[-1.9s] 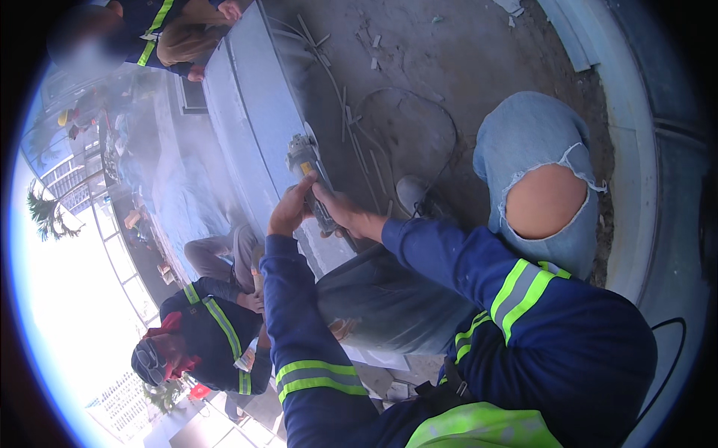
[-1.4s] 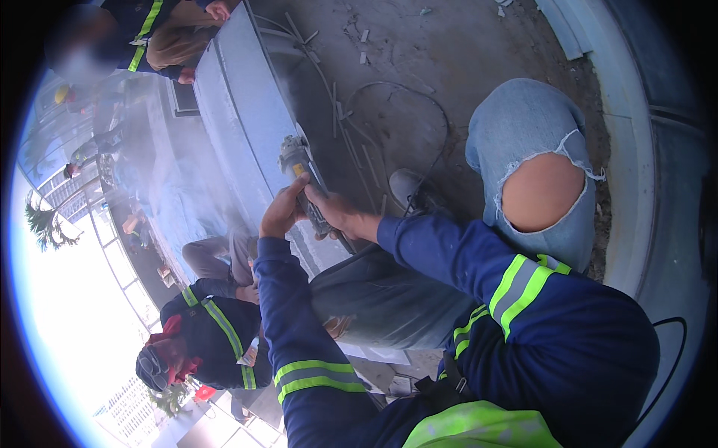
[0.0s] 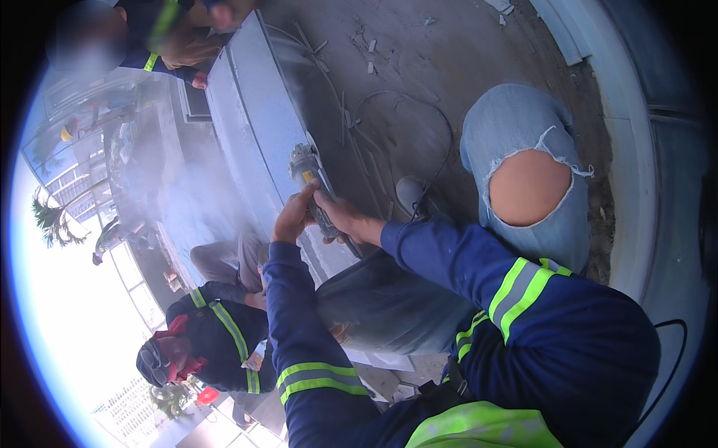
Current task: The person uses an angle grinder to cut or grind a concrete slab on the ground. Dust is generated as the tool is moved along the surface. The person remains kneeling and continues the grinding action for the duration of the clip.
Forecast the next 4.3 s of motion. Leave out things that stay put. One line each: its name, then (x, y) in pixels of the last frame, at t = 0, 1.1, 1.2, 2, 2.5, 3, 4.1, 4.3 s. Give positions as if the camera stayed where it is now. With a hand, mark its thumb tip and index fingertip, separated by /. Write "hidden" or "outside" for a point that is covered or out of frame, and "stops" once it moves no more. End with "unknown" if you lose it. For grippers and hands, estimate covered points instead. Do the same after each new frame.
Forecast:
grey corded angle grinder: (313, 184) (361, 90) (369, 86) (395, 83) (452, 101) (479, 153) (366, 246) (334, 224)
small white and green bucket: hidden (413, 239) (413, 239) (528, 254) (531, 300) (526, 327) hidden hidden
left hand: (311, 180)/(324, 193) (353, 105)/(358, 116) (337, 131)/(350, 137) (456, 309)/(459, 315) (477, 344)/(477, 349) (481, 349)/(480, 351) (365, 238)/(378, 232) (332, 221)/(345, 218)
right hand: (317, 192)/(315, 214) (364, 120)/(366, 125) (370, 108)/(373, 113) (404, 88)/(404, 101) (467, 125)/(467, 135) (477, 151)/(469, 158) (377, 272)/(374, 266) (343, 252)/(347, 232)

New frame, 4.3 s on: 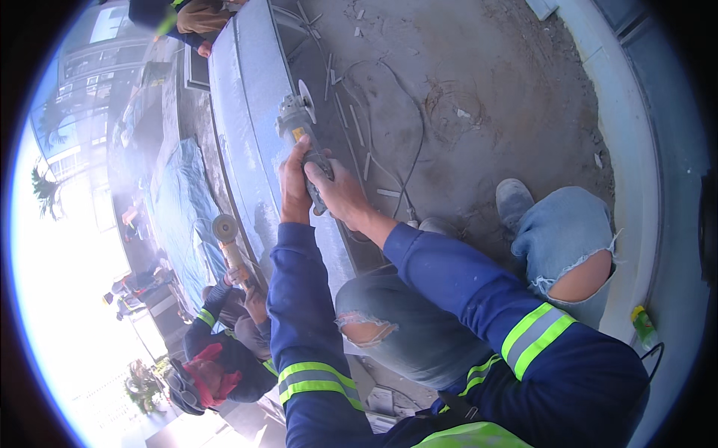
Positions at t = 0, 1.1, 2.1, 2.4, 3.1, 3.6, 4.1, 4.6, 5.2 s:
grey corded angle grinder: (304, 143) (284, 113) stops
left hand: (302, 138)/(318, 145) (276, 108)/(289, 116) (274, 106)/(288, 119) (276, 106)/(290, 118) (276, 110)/(291, 121) (280, 109)/(293, 121) (281, 111)/(295, 123) stops
right hand: (308, 164)/(319, 159) (281, 129)/(296, 132) (283, 120)/(287, 135) (284, 122)/(287, 140) (288, 126)/(289, 142) (288, 127)/(288, 146) (289, 127)/(289, 143) (288, 130)/(288, 146) (288, 131)/(287, 149)

